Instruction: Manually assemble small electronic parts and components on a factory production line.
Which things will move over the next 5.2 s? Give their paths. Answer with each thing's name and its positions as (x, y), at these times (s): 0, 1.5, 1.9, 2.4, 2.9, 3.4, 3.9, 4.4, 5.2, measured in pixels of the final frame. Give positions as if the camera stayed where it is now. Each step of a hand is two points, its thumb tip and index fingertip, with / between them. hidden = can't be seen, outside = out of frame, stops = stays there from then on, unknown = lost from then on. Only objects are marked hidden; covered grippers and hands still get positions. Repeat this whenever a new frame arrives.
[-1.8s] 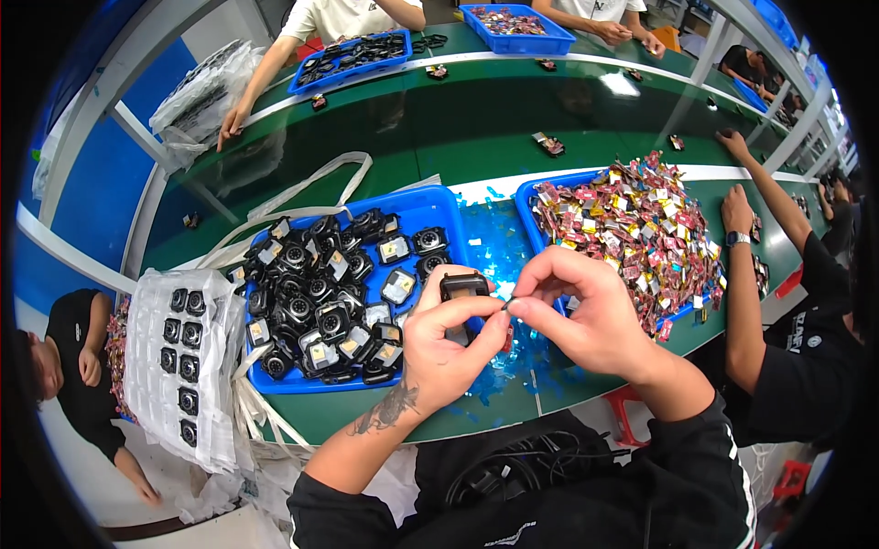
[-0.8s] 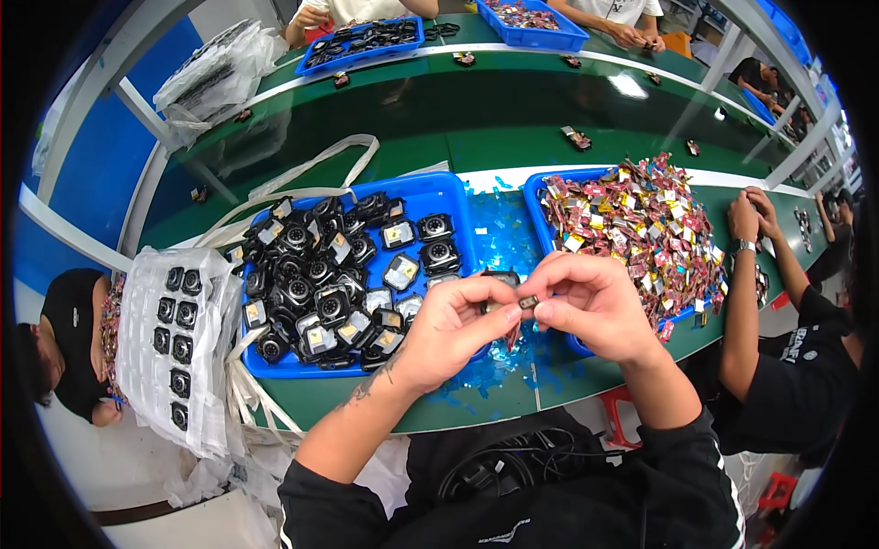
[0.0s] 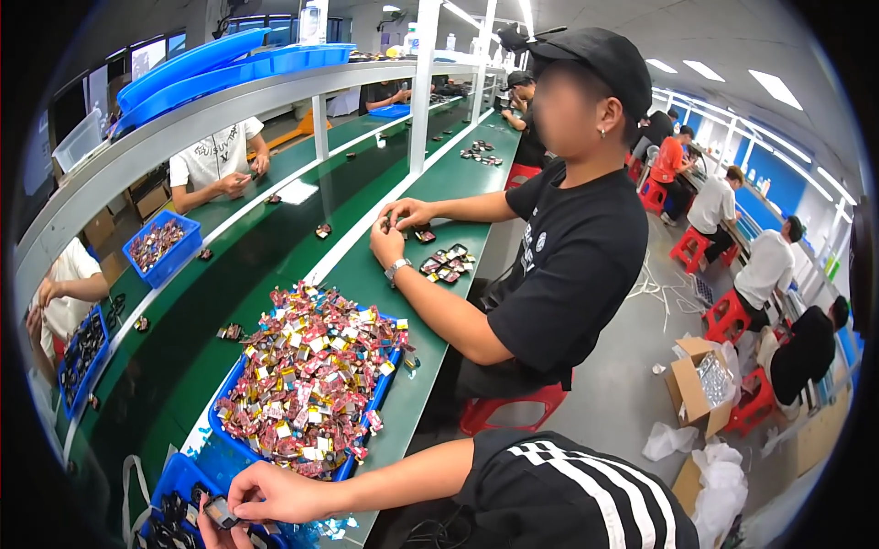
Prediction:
black plastic camera housing: (221, 513) (222, 515) (202, 515) (221, 518) (224, 512) (228, 505) (167, 452) (170, 429) (177, 392)
red circuit board with battery: hidden (270, 532) (251, 530) (256, 523) (253, 518) (255, 511) (178, 457) (174, 440) (168, 401)
left hand: (230, 523)/(207, 503) (266, 519)/(242, 495) (244, 516)/(216, 493) (267, 524)/(255, 507) (274, 517)/(258, 499) (271, 515)/(247, 488) (232, 533)/(197, 517) (239, 540)/(226, 539) (259, 522)/(228, 495)
right hand: (241, 518)/(244, 517) (259, 506)/(259, 497) (261, 513)/(252, 496) (267, 514)/(264, 505) (266, 503)/(259, 489) (269, 493)/(248, 467) (184, 444)/(173, 418) (181, 408)/(172, 393) (255, 520)/(230, 509)

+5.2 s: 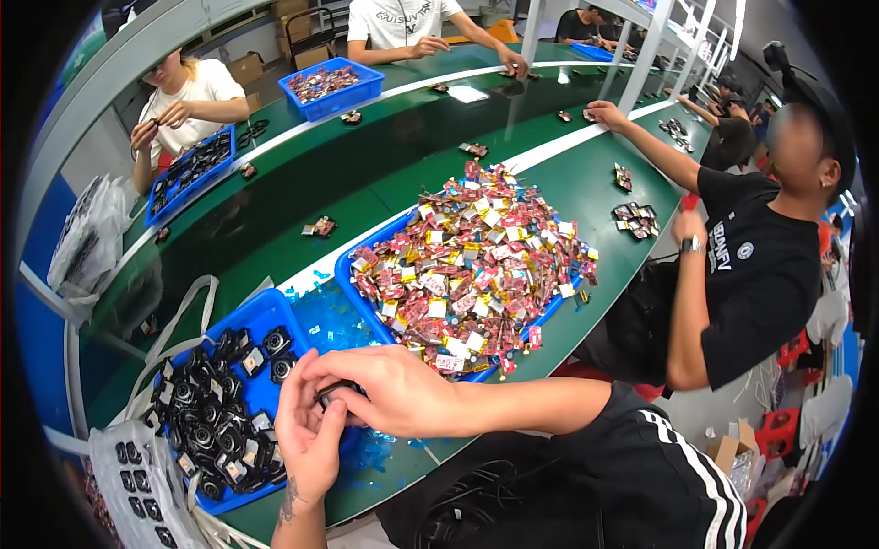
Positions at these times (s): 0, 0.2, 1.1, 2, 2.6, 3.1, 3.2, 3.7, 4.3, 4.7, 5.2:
black plastic camera housing: (338, 397) (339, 396) (305, 392) (308, 414) (334, 409) (321, 400) (316, 387) (330, 373) (308, 382) (339, 371) (340, 373)
red circuit board with battery: hidden hidden (491, 207) (416, 303) (378, 412) (378, 392) (378, 388) (378, 365) (363, 387) (353, 402) (363, 399)
left hand: (340, 400)/(317, 356) (340, 395)/(335, 374) (298, 381)/(293, 358) (350, 418)/(330, 387) (370, 421)/(364, 416) (350, 403)/(345, 396) (349, 388)/(346, 383) (334, 380)/(320, 344) (311, 392)/(313, 368) (346, 396)/(332, 352) (353, 402)/(337, 358)
right hand: (339, 399)/(315, 375) (401, 335)/(405, 313) (497, 209)/(488, 199) (432, 313)/(421, 293) (364, 405)/(369, 392) (364, 414)/(363, 401) (384, 388)/(374, 374) (402, 355)/(400, 346) (335, 401)/(331, 389) (355, 389)/(349, 382) (355, 387)/(351, 380)

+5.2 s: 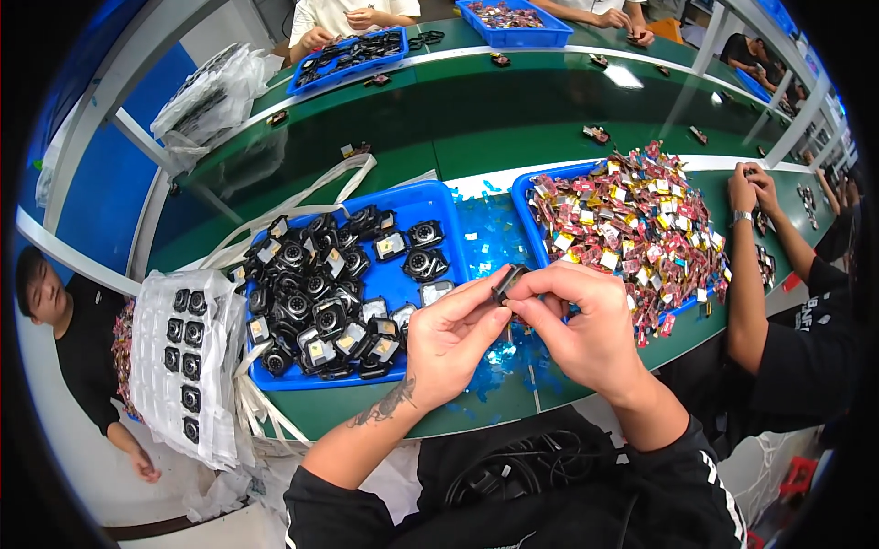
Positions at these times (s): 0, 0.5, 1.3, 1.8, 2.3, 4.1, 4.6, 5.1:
black plastic camera housing: (507, 284) (499, 275) (519, 305) (524, 291) (489, 203) (572, 137) stops
red circuit board with battery: (519, 318) (515, 314) (515, 312) (515, 301) (479, 216) (552, 130) stops
red circuit board with battery: hidden hidden hidden hidden hidden hidden (656, 186) (608, 241)
left hand: (503, 318)/(504, 269) (489, 299)/(480, 248) (518, 328)/(526, 310) (516, 322)/(515, 274) (502, 314)/(455, 252) (429, 260)/(432, 246) (463, 280)/(466, 256) (507, 323)/(507, 289)
right hand: (520, 303)/(522, 294) (533, 304)/(547, 295) (541, 324)/(544, 308) (535, 311)/(548, 279) (502, 209)/(494, 169) (593, 207)/(597, 200) (665, 179)/(663, 176) (631, 235)/(619, 211)

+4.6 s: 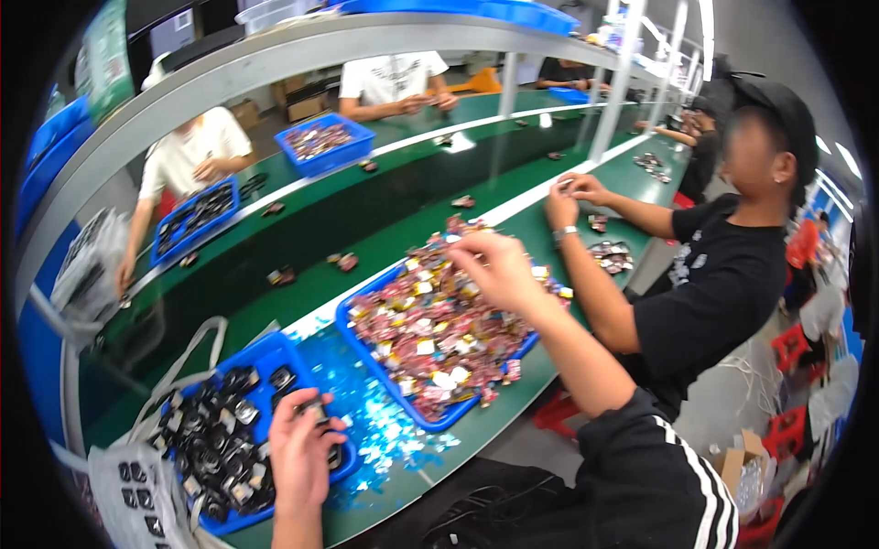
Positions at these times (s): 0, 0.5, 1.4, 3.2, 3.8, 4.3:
black plastic camera housing: (312, 413) (323, 420) (332, 421) (330, 415) (316, 411) (317, 418)
red circuit board with battery: (448, 264) (405, 339) (365, 433) (368, 445) (356, 429) hidden
left hand: (311, 412)/(309, 391) (360, 432)/(349, 406) (369, 439)/(360, 425) (366, 442)/(361, 428) (344, 425)/(344, 413) (317, 416)/(308, 389)
right hand: (452, 253)/(452, 251) (419, 327)/(405, 311) (364, 433)/(362, 428) (372, 419)/(370, 419) (349, 421)/(339, 411) (354, 420)/(342, 413)

